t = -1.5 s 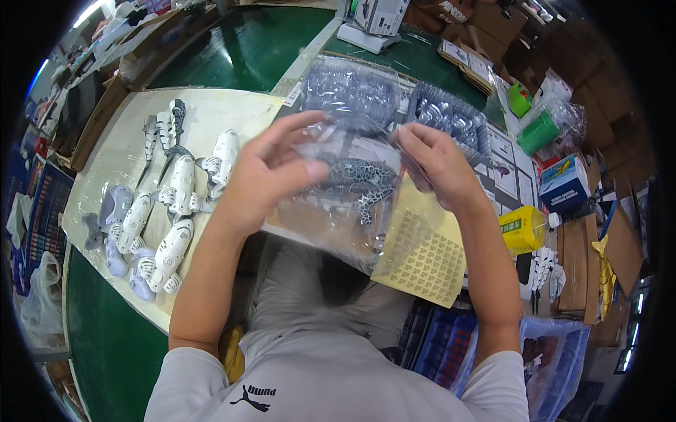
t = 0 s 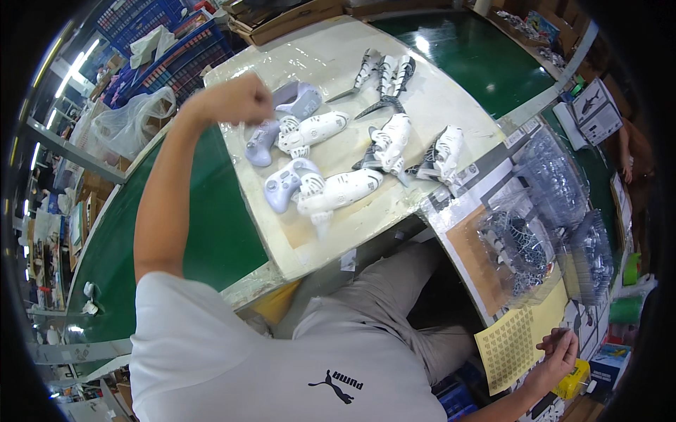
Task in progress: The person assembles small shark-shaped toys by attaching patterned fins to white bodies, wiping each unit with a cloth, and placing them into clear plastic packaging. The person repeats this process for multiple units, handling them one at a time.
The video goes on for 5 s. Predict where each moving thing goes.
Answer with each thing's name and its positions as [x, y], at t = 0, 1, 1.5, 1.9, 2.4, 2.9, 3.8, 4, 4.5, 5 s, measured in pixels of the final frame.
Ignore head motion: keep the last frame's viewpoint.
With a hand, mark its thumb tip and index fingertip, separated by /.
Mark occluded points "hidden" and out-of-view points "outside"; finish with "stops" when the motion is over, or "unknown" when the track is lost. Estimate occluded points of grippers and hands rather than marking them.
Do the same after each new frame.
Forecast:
clear plastic blister lid: [518, 241] [518, 241] [518, 241] [518, 241] [518, 241] [518, 241] [520, 106] [509, 69] [490, 72] [515, 61]
patterned toy shark: [518, 241] [518, 241] [518, 241] [518, 241] [518, 241] [518, 241] [506, 100] [498, 69] [482, 77] [510, 66]
clear plastic blister tray: [509, 245] [509, 245] [509, 245] [509, 245] [509, 245] [509, 245] [501, 110] [497, 77] [480, 79] [511, 69]
white remote controller: [287, 181] [457, 286] [475, 293] [486, 310] [506, 323] [549, 326] [543, 94] [526, 55] [501, 65] [523, 57]
left hand: [270, 123]/[262, 125] [457, 245]/[475, 279] [476, 304]/[487, 280] [456, 328]/[488, 291] [476, 326]/[486, 300] [514, 217]/[504, 205] [477, 69]/[469, 59] [470, 42]/[467, 43] [477, 62]/[454, 56] [548, 189]/[541, 135]
right hand: [569, 332]/[559, 331] [511, 295]/[493, 271] [519, 292]/[496, 271] [499, 318]/[506, 289] [512, 322]/[530, 299] [559, 317]/[573, 297] [570, 195]/[575, 189] [556, 190]/[559, 191] [551, 188]/[556, 196] [557, 202]/[559, 200]

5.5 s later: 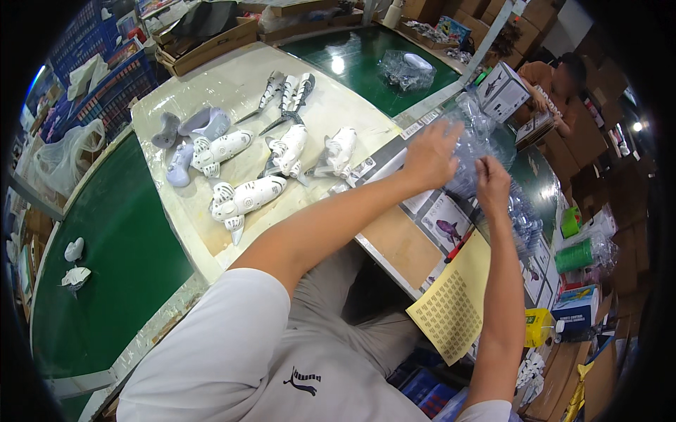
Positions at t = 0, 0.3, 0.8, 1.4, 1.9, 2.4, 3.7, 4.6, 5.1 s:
clear plastic blister tray: [472, 132] [507, 108] [431, 218] [408, 227] stops
toy shark body with patterned back: [338, 154] [338, 154] [338, 154] [338, 154] [338, 154] [338, 154] [376, 201] [277, 213] [324, 293]
segmented toy shark tail: [302, 95] [302, 95] [302, 95] [302, 95] [306, 93] [352, 44] [435, 277] [364, 210] [385, 294]
toy shark body with patterned back: [75, 277] [75, 277] [92, 257] [103, 221] [198, 190] [192, 208] stops
white remote controller: [74, 250] [74, 250] [86, 228] [99, 201] [185, 166] [184, 178] hidden hidden hidden
left hand: [452, 162]/[452, 129] [442, 183]/[445, 167] [92, 250]/[93, 231] [106, 235]/[104, 220] [201, 212]/[195, 185] [285, 107]/[279, 106] [378, 209]/[380, 175] [279, 239]/[296, 182] [319, 325]/[353, 266]
right hand: [486, 158]/[487, 161] [534, 151]/[533, 148] [467, 198]/[460, 201] [370, 115]/[374, 118] [302, 94]/[319, 100] [359, 39]/[357, 45] [415, 273]/[429, 254] [421, 245]/[441, 224] [409, 297]/[420, 269]

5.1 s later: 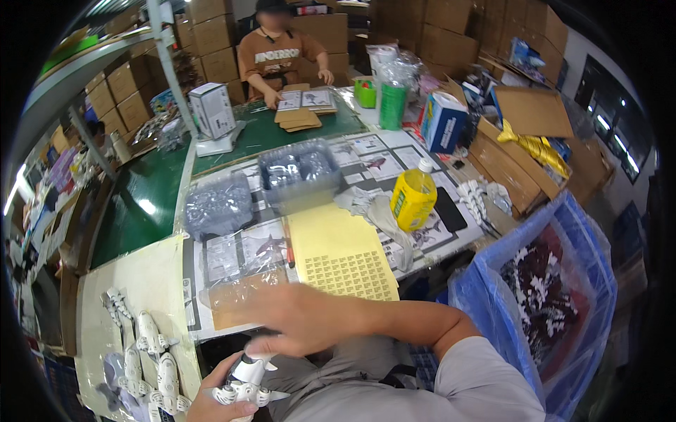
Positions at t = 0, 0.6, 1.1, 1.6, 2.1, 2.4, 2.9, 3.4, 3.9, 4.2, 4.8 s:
toy shark body with patterned back: [243, 388] [259, 379] [318, 324] [232, 276] [228, 286] [239, 272] [248, 268] stops
segmented toy shark tail: [257, 353] [279, 345] [302, 277] [292, 267] [282, 256] [276, 250] [275, 256] stops
clear plastic blister lid: [298, 167] [298, 167] [298, 167] [298, 167] [298, 167] [298, 167] [298, 167] [294, 164] [279, 126] [245, 272] [261, 259]
left hand: [255, 411]/[239, 355] [260, 396]/[254, 353] [273, 341]/[268, 320] [244, 312]/[227, 307] [221, 306]/[212, 284] [219, 299]/[213, 280] [223, 289]/[213, 264] [284, 222]/[292, 204] [259, 204]/[262, 194] [194, 253]/[190, 232] [143, 265]/[138, 265]
right hand: [261, 342]/[247, 319] [287, 347]/[283, 344] [319, 347]/[309, 314] [254, 274]/[240, 251] [245, 302]/[242, 281] [265, 262]/[268, 256] [290, 189]/[294, 180] [291, 183]/[297, 184] [299, 108]/[303, 116] [241, 209]/[250, 227] [280, 200]/[284, 201]

